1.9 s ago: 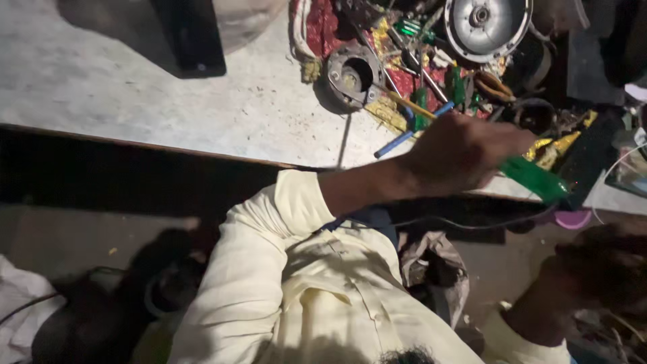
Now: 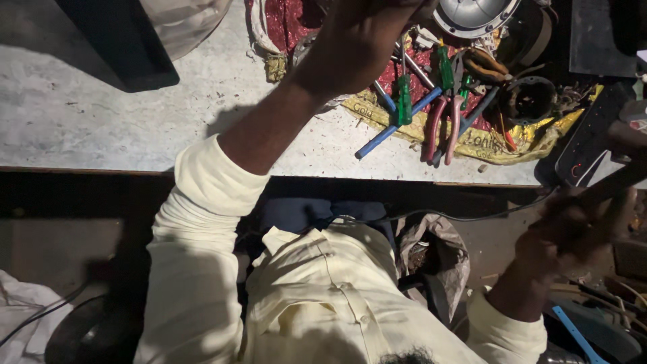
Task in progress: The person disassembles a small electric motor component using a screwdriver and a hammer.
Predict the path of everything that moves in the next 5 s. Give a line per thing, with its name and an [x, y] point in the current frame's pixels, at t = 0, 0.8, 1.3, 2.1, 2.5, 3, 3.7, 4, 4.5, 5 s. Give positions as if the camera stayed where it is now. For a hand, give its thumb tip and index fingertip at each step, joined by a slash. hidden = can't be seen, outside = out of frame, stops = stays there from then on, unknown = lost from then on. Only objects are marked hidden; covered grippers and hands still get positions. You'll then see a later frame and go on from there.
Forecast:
large green-handled screwdriver with yellow shaft: hidden hidden hidden [440, 40] [436, 94] [440, 97] [459, 114] [467, 97] [450, 86] [365, 87]
metal hammer with dark handle: [619, 177] [613, 173] [605, 173] [626, 173] [612, 151] [608, 159] [602, 172] [600, 176] [599, 243] [523, 155]
left hand: outside/[429, 10] [419, 15]/[423, 23] [417, 16]/[429, 18] [423, 58]/[481, 10] [478, 109]/[461, 93] [467, 104]/[457, 93] [477, 120]/[496, 95] [461, 117]/[493, 83] [443, 108]/[463, 84] [384, 69]/[397, 60]
right hand: [553, 243]/[623, 200] [545, 239]/[616, 195] [543, 233]/[609, 190] [596, 209]/[636, 183] [617, 228]/outside [617, 251]/outside [598, 249]/[643, 229] [596, 238]/[641, 216] [576, 234]/[615, 215] [520, 191]/[541, 167]

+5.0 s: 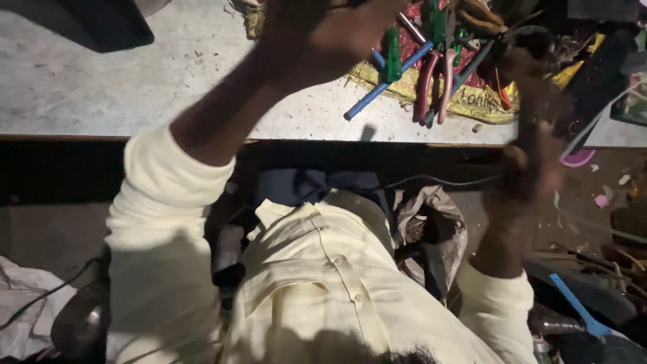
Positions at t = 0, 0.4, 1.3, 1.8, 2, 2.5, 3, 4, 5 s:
large green-handled screwdriver with yellow shaft: [355, 27] [221, 23] [200, 32] [266, 41] [281, 41] [295, 29] [319, 10] [409, 46] [425, 61]
metal hammer with dark handle: [534, 106] [454, 37] [476, 7] [476, 7] [476, 7] [476, 7] [476, 7] [442, 37] [602, 196]
round gray metal motor housing: [306, 18] [306, 18] [327, 19] [326, 21] [325, 21] [321, 18] [321, 16] [310, 18] [310, 18]
left hand: [377, 6]/outside outside/[280, 8] [270, 8]/[227, 39] [337, 33]/[296, 52] [354, 33]/[312, 52] [367, 23]/[319, 41] [400, 23]/[339, 26] [431, 64]/[433, 44] [435, 70]/[454, 71]
right hand: [528, 150]/[553, 122] [447, 66]/[459, 38] [361, 67]/outside [340, 67]/outside [338, 69]/outside [334, 67]/outside [340, 61]/outside [452, 59]/[462, 39] [553, 196]/[616, 166]

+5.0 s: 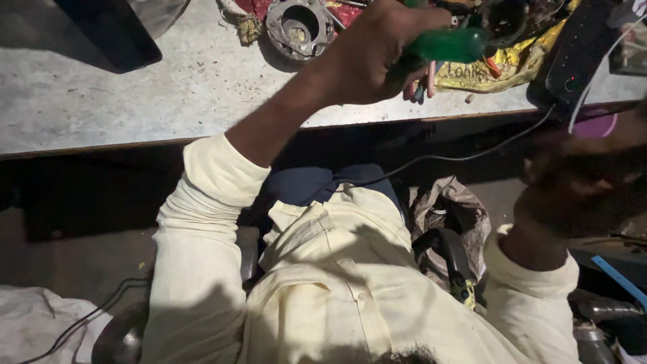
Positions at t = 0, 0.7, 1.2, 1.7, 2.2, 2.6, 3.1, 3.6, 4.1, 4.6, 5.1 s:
large green-handled screwdriver with yellow shaft: [414, 45] outside outside hidden hidden hidden hidden hidden [414, 47] [422, 62] [430, 32]
metal hammer with dark handle: [612, 152] [607, 90] [589, 89] [581, 90] [578, 87] [572, 88] [567, 85] [578, 73] [570, 77] hidden hidden
left hand: [425, 53]/[443, 51] [407, 26]/[399, 24] [366, 15]/[362, 28] [370, 15]/[360, 21] [366, 3]/[365, 17] [357, 3]/[355, 20] outside/[370, 18] unknown
right hand: [563, 160]/[623, 121] [559, 143]/[613, 111] [552, 142]/[603, 106] [548, 147]/[592, 113] [541, 145]/[587, 106] [540, 145]/[583, 104] [529, 169]/[577, 106] [570, 123]/[603, 73] [546, 131]/[591, 81] [538, 173]/[582, 137] [499, 181]/[531, 154]

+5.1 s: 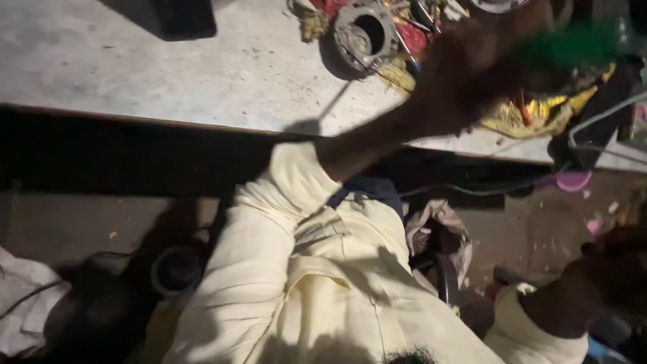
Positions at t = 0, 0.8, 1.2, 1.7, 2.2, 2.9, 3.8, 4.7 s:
large green-handled screwdriver with yellow shaft: [516, 51] hidden hidden outside outside outside [469, 56] [467, 87]
metal hammer with dark handle: hidden [427, 214] [421, 215] [439, 202] [439, 193] [431, 192] [493, 184] hidden
left hand: [525, 84]/[529, 48] [379, 69]/[372, 63] [382, 42]/[376, 36] outside outside outside [483, 68]/[471, 54] [494, 100]/[496, 70]
right hand: [521, 203]/[558, 182] [440, 221]/[456, 200] [436, 226]/[443, 203] [450, 206]/[454, 186] [449, 200]/[453, 182] [443, 199]/[446, 180] [471, 202]/[468, 196] [560, 206]/[572, 191]

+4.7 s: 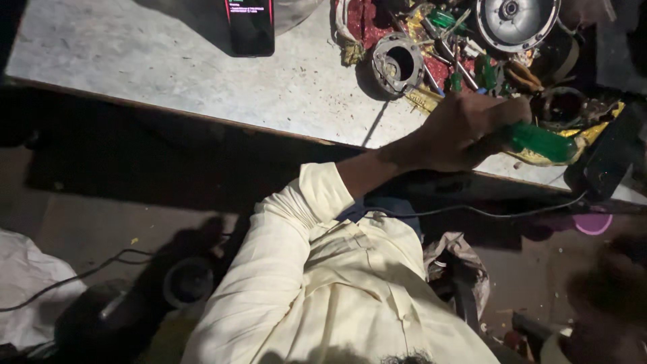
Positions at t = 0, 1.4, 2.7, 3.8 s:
large green-handled screwdriver with yellow shaft: [495, 131] [497, 158] [522, 88] [538, 135]
metal hammer with dark handle: hidden [631, 267] [633, 246] [630, 232]
left hand: [517, 144]/[522, 120] [525, 193]/[525, 156] [559, 111]/[551, 55] [572, 167]/[590, 111]
right hand: [563, 250]/[574, 238] [606, 273]/[641, 262] [611, 262]/outside [593, 251]/[642, 241]

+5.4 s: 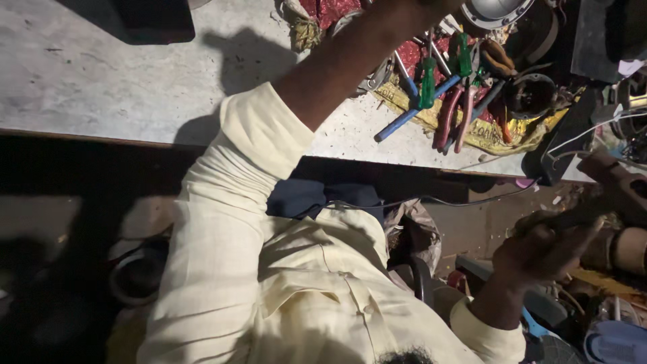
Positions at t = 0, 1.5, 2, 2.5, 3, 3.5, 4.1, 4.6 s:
large green-handled screwdriver with yellow shaft: hidden hidden hidden hidden [516, 54] [517, 75] [500, 89] [484, 94]
metal hammer with dark handle: [596, 205] [571, 197] [568, 199] [569, 200] [590, 225] [603, 207] [645, 178] hidden
right hand: [548, 231]/[591, 224] [528, 224]/[570, 208] [528, 223]/[567, 211] [524, 232]/[572, 210] [549, 246]/[588, 232] [558, 244]/[609, 215] [625, 215]/outside [636, 245]/[635, 215]

